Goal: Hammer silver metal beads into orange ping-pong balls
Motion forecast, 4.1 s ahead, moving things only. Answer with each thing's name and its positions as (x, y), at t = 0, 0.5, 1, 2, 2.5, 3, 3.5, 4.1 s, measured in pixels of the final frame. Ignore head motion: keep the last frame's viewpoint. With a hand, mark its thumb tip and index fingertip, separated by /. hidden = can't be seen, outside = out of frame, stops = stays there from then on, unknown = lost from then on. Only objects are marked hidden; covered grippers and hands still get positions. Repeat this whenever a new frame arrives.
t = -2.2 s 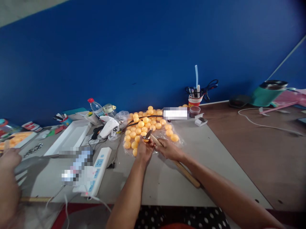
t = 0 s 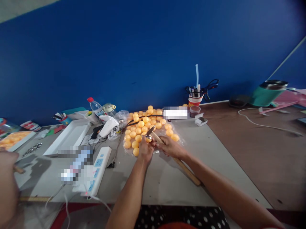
left hand: (145, 133)/(150, 136) (145, 134)/(150, 136) (145, 135)/(150, 136) (146, 134)/(150, 135) (152, 137)/(150, 134) (146, 133)/(150, 136) stops

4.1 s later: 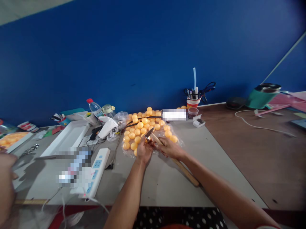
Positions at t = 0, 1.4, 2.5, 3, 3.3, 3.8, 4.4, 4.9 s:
left hand: (145, 134)/(149, 138) (147, 136)/(146, 134) (151, 138)/(147, 132) (153, 138)/(148, 135) stops

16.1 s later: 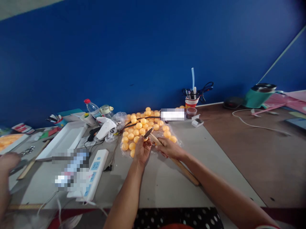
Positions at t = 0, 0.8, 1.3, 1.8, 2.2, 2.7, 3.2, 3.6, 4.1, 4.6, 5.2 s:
left hand: (143, 134)/(145, 136) (141, 133)/(145, 136) (139, 134)/(146, 137) (140, 136)/(144, 139) (140, 135)/(144, 139) (140, 135)/(145, 137) (140, 136)/(143, 141) (141, 135)/(143, 142) (141, 135)/(143, 143) (141, 135)/(148, 137) (141, 136)/(149, 138)

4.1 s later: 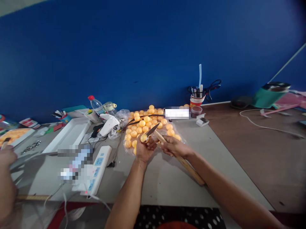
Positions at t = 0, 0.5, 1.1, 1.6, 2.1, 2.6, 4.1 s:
wooden-handled hammer: (178, 157) (178, 157) (179, 155) (178, 157) (180, 154) (181, 152) (175, 151)
orange ping-pong ball with silver beads: (144, 138) (146, 139) (146, 141) (145, 141) (148, 142) (149, 134) (142, 136)
left hand: (145, 133)/(146, 141) (145, 133)/(152, 135) (145, 134)/(153, 136) (143, 133)/(148, 142) (145, 133)/(153, 136) (147, 135)/(146, 131) (141, 132)/(142, 132)
right hand: (159, 144)/(157, 143) (160, 143)/(156, 141) (161, 143)/(156, 142) (160, 146)/(158, 146) (163, 141)/(158, 140) (165, 136)/(163, 133) (166, 139)/(164, 129)

